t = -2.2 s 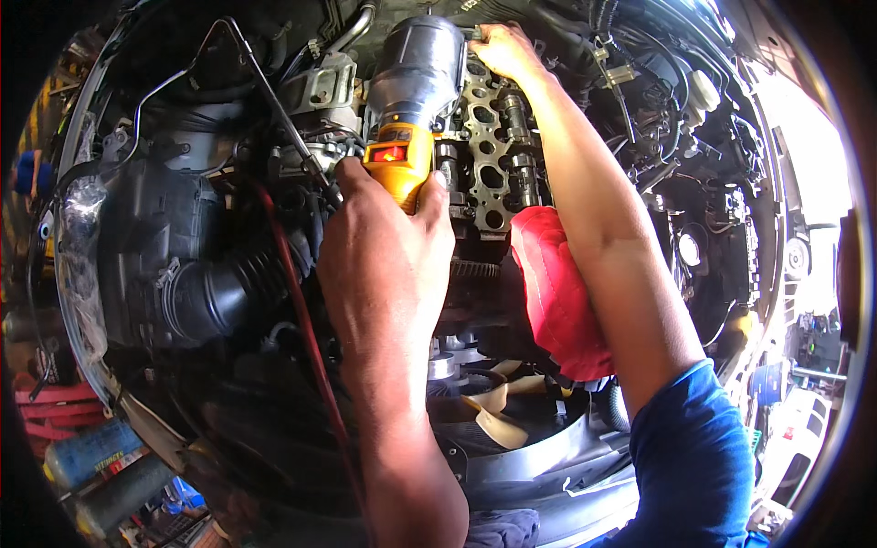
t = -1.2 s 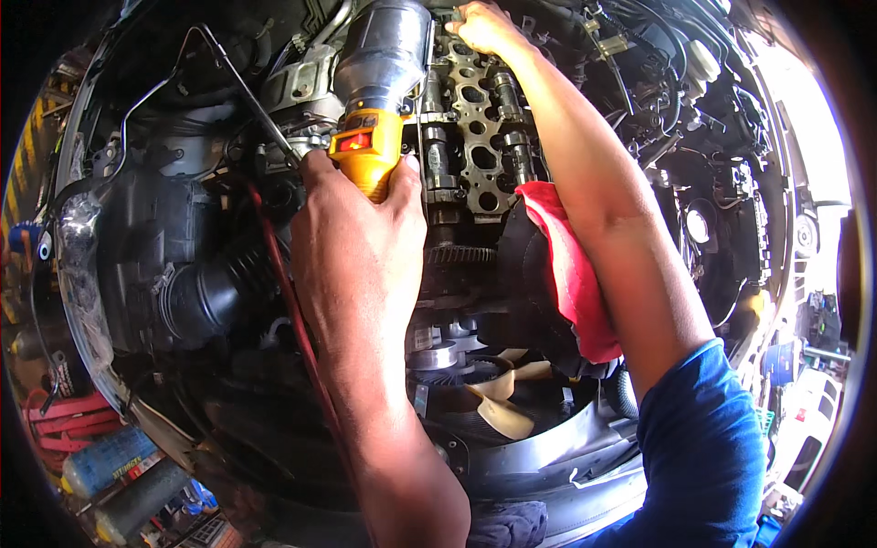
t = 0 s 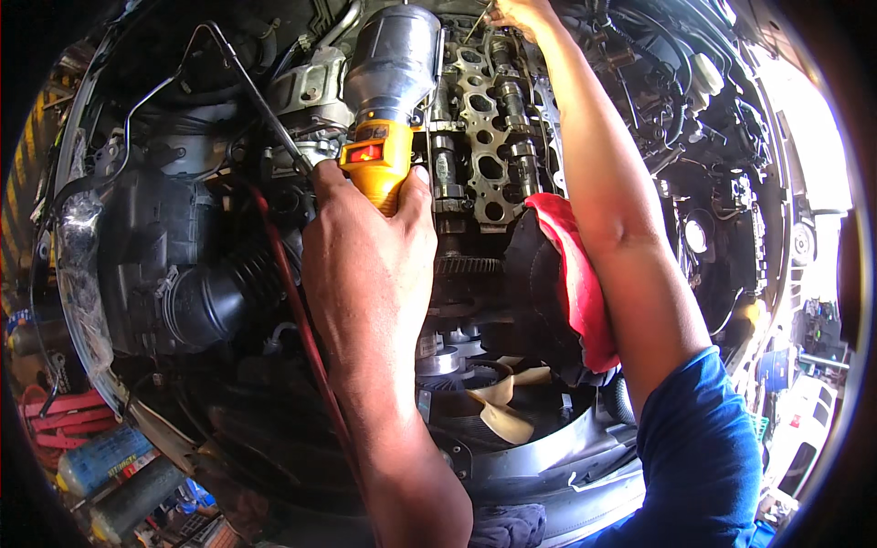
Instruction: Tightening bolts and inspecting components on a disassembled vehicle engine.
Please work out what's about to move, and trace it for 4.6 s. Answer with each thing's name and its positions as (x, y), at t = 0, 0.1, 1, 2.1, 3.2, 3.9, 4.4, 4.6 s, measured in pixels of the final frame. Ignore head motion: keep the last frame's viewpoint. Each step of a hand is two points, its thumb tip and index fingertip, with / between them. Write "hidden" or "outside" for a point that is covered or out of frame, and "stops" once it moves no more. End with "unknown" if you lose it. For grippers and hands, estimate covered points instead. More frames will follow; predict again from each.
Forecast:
right hand: outside outside (491, 6)/(499, 11) (465, 33)/(478, 38) stops

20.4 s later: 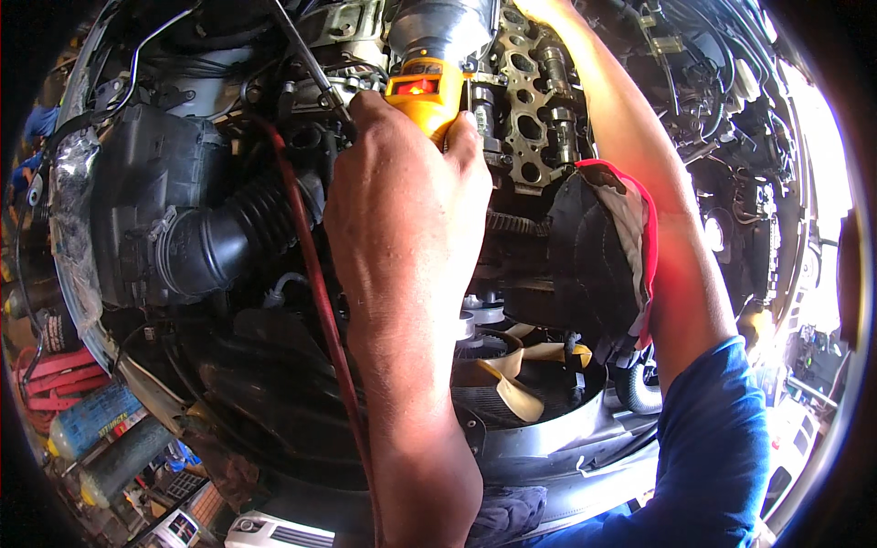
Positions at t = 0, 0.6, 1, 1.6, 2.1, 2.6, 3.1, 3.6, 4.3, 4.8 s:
yellow-handled work lamp: (430, 63) (431, 63) (434, 63) (428, 62) (430, 62) (430, 62) (428, 58) (425, 61) (413, 61) (412, 59)
left hand: (460, 121)/(399, 127) (460, 121)/(399, 127) (478, 119)/(401, 137) (467, 118)/(395, 133) (472, 120)/(397, 134) (474, 119)/(400, 134) (463, 117)/(398, 125) (457, 122)/(392, 131) (440, 123)/(386, 130) (440, 126)/(384, 133)
right hand: outside outside outside outside outside outside outside outside (523, 12)/(511, 2) (516, 8)/(504, 1)

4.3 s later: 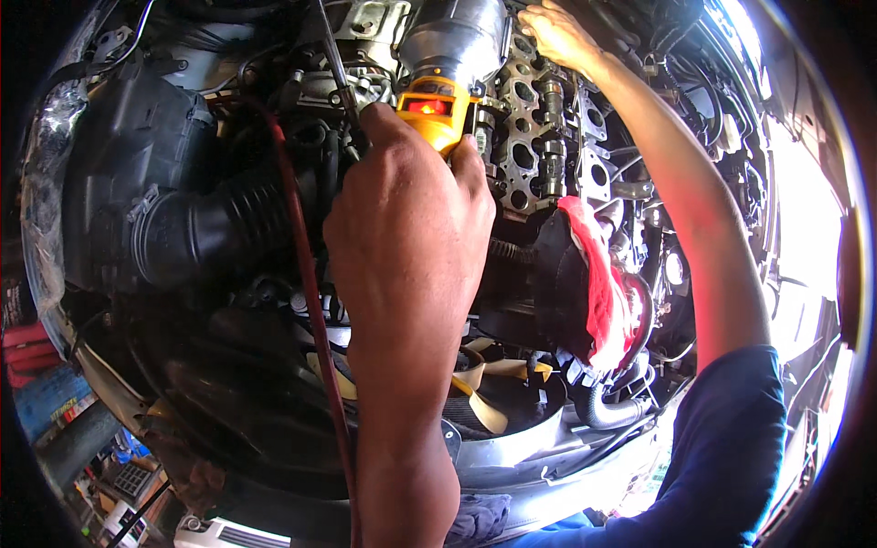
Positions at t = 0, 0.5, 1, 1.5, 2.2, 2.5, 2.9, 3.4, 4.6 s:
right hand: (528, 39)/(519, 28) (523, 34)/(513, 26) (524, 35)/(522, 29) (526, 40)/(521, 32) (527, 39)/(523, 29) (524, 35)/(517, 24) (528, 29)/(526, 27) (525, 29)/(528, 28) (530, 28)/(536, 32)

